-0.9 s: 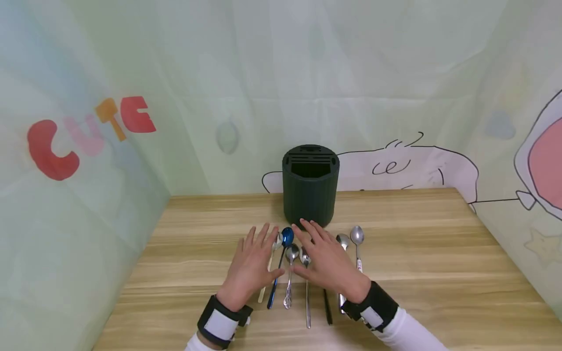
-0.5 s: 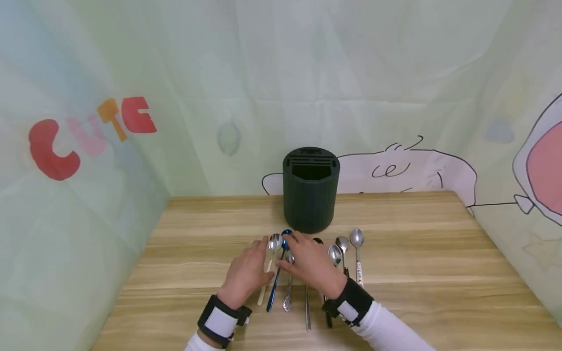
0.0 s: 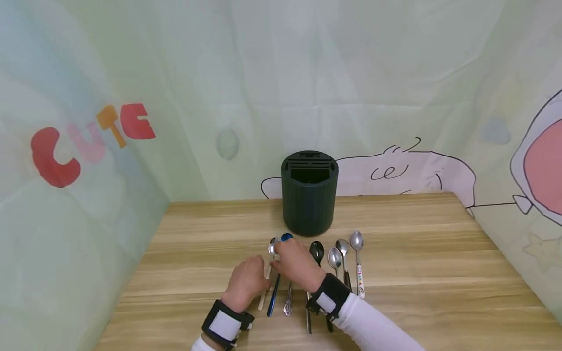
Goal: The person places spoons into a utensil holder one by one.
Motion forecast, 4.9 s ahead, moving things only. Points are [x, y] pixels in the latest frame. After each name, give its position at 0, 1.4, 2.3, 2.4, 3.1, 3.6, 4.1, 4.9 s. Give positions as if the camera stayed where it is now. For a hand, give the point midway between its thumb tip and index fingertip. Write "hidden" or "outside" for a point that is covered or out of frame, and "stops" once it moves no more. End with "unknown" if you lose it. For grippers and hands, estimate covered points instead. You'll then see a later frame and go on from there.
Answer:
spoon with cream handle: [268, 273] [263, 272] [263, 274] [263, 273] [263, 271] [263, 260] [272, 243] [297, 231]
left hand: [256, 277] [254, 279] [253, 281] [254, 281] [249, 278] [251, 267] [262, 251] [287, 240]
right hand: [264, 260] [260, 264] [259, 264] [259, 264] [258, 264] [256, 253] [267, 230] [288, 219]

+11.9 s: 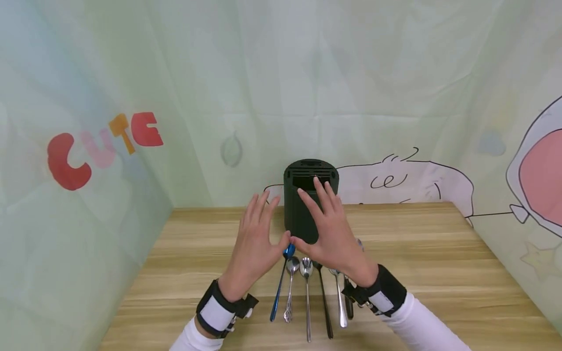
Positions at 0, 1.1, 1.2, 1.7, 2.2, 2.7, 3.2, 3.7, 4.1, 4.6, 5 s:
blue metallic spoon: [280, 281] [280, 281] [280, 281] [281, 278] [281, 277] [279, 278] [277, 279] [276, 269] [282, 260] [289, 253] [296, 228]
left hand: [273, 215] [269, 267] [269, 271] [267, 286] [269, 286] [269, 287] [264, 287] [265, 274] [272, 268] unknown
right hand: [285, 215] [275, 259] [274, 262] [275, 271] [275, 273] [274, 273] [271, 275] [267, 259] [275, 238] [280, 234] [287, 211]

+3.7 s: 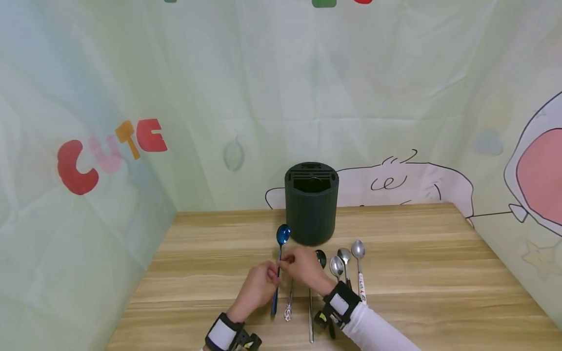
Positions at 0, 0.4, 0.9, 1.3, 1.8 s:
blue metallic spoon: [278, 270] [284, 261] [291, 254] [298, 229] [306, 193]
right hand: [269, 261] [277, 240] [282, 235] [289, 213] [296, 183]

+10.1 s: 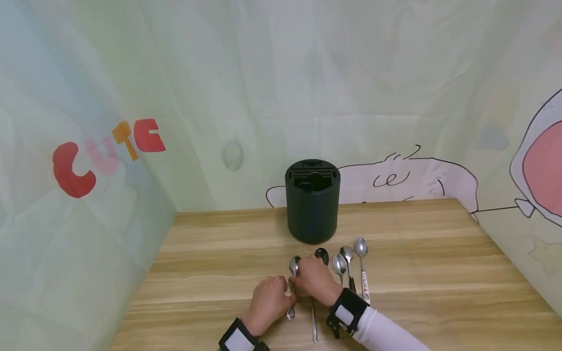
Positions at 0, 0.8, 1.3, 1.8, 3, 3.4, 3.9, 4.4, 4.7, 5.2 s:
silver spoon with ornate handle: [292, 289] [293, 288] [292, 287] [292, 283] [296, 261] [299, 253] [308, 241] [318, 230] [323, 224] [328, 206]
left hand: [279, 293] [279, 296] [280, 296] [280, 291] [288, 274] [291, 263] [300, 246] [308, 235] [313, 228] [319, 210]
right hand: [284, 278] [285, 276] [285, 278] [282, 271] [286, 250] [290, 247] [299, 237] [308, 228] [313, 220] [320, 203]

